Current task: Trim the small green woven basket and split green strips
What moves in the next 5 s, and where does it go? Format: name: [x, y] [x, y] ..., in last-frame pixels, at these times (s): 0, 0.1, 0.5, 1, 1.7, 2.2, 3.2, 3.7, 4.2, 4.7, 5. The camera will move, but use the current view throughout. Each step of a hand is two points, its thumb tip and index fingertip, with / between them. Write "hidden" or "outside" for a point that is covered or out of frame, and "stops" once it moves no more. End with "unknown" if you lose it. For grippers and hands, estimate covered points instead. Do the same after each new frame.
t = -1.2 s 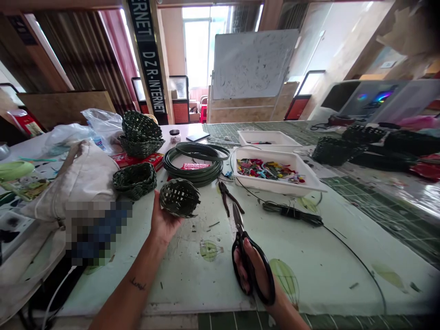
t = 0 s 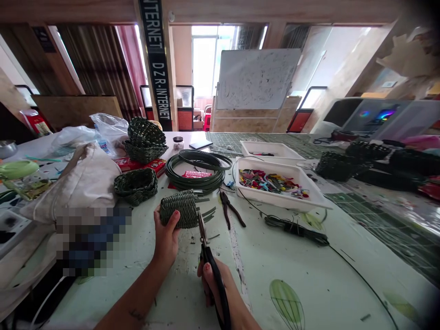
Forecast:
small green woven basket: [179, 209] [179, 209] [179, 208] [183, 208] [183, 206] [186, 204] [193, 212] [193, 214] [195, 218] stops
black-handled scissors: [208, 258] [207, 257] [208, 258] [212, 255] [215, 255] [218, 255] [234, 249] [233, 245] [234, 243] [242, 243] [240, 242]
left hand: [177, 211]/[166, 203] [178, 211]/[166, 203] [179, 211]/[163, 201] [183, 211]/[167, 201] [189, 216]/[169, 194] [192, 221]/[171, 194] [192, 229]/[181, 213] [193, 232]/[175, 206] unknown
right hand: [204, 258]/[200, 277] [204, 257]/[199, 276] [204, 257]/[199, 276] [205, 252]/[206, 273] [212, 258]/[210, 279] [210, 257]/[218, 279] [221, 251]/[240, 266] [225, 247]/[236, 254] [223, 246]/[236, 250] [226, 244]/[243, 241] [223, 242]/[243, 241]

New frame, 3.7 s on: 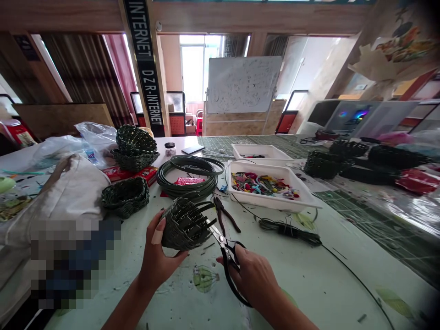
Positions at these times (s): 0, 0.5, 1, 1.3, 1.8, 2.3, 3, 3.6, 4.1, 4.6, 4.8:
small green woven basket: [184, 225] [186, 229] [188, 234] [186, 231] [188, 226] [186, 224] [183, 230] [184, 228] [181, 227] [199, 243] [199, 242]
black-handled scissors: [228, 254] [229, 252] [236, 252] [234, 250] [229, 247] [228, 241] [240, 256] [240, 260] [246, 252] [240, 263] [239, 263]
right hand: [219, 257]/[231, 263] [217, 256]/[231, 259] [220, 254]/[238, 249] [217, 252]/[238, 249] [214, 241]/[230, 253] [212, 240]/[234, 250] [224, 259]/[243, 265] [225, 267]/[243, 268] [227, 255]/[246, 256] [230, 252]/[235, 238] [233, 253]/[233, 237]

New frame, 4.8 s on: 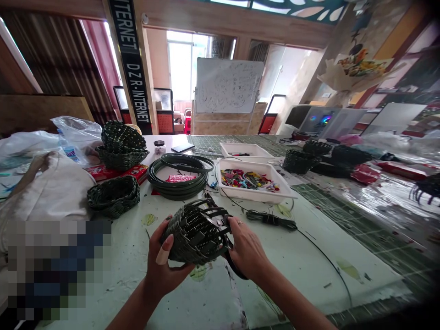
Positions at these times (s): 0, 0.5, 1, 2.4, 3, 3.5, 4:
small green woven basket: [195, 233] [198, 236] [188, 241] [177, 241] [172, 234] [176, 241] [176, 236]
black-handled scissors: [230, 250] [234, 260] [229, 263] [219, 264] [212, 257] [218, 261] [215, 256]
left hand: [191, 251]/[172, 235] [192, 254]/[180, 239] [194, 285]/[164, 229] [172, 268]/[158, 220] [161, 247]/[156, 215] [164, 256]/[161, 219] [161, 243]/[161, 217]
right hand: [224, 242]/[225, 228] [228, 249]/[229, 242] [210, 259]/[217, 260] [202, 253]/[208, 263] [198, 251]/[210, 258] [206, 254]/[213, 257] [199, 250]/[213, 255]

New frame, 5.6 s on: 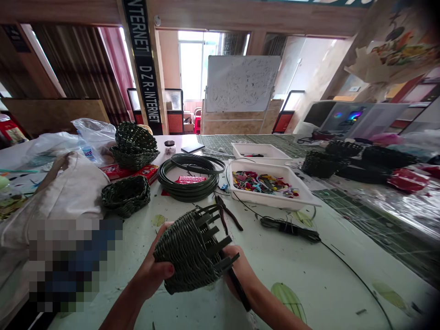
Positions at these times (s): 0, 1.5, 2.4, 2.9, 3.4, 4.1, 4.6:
small green woven basket: [189, 250] [185, 252] [182, 231] [184, 244] [183, 249] [179, 234] [173, 231]
black-handled scissors: [232, 273] [229, 272] [223, 258] [227, 265] [225, 266] [221, 258] [219, 258]
left hand: [170, 262]/[180, 224] [168, 246]/[185, 228] [155, 255]/[168, 212] [179, 279]/[172, 215] [176, 287]/[171, 217] [166, 255]/[169, 214] [149, 237]/[162, 216]

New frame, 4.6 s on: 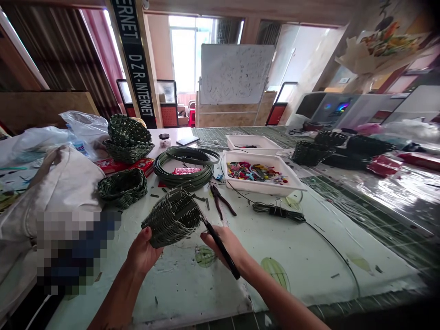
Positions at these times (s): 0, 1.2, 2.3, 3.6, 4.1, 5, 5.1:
left hand: [149, 222]/[161, 204] [159, 229]/[168, 205] [162, 252]/[173, 204] [156, 225]/[157, 205] [151, 224]/[157, 202] [155, 221]/[164, 205] [153, 218]/[162, 203]
right hand: [204, 235]/[215, 242] [202, 236]/[216, 248] [201, 226]/[215, 243] [200, 233]/[213, 245] [201, 236]/[208, 249] [201, 231]/[215, 242] [201, 231]/[215, 240]

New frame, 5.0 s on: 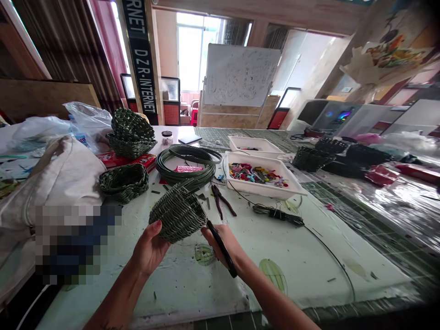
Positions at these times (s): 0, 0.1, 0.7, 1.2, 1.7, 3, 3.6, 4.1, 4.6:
left hand: [158, 217]/[167, 201] [156, 213]/[165, 199] [172, 232]/[166, 198] [176, 238]/[167, 201] [179, 232]/[167, 205] [167, 227]/[166, 205] [166, 225]/[164, 202] [161, 219]/[163, 198] [160, 224]/[165, 202]

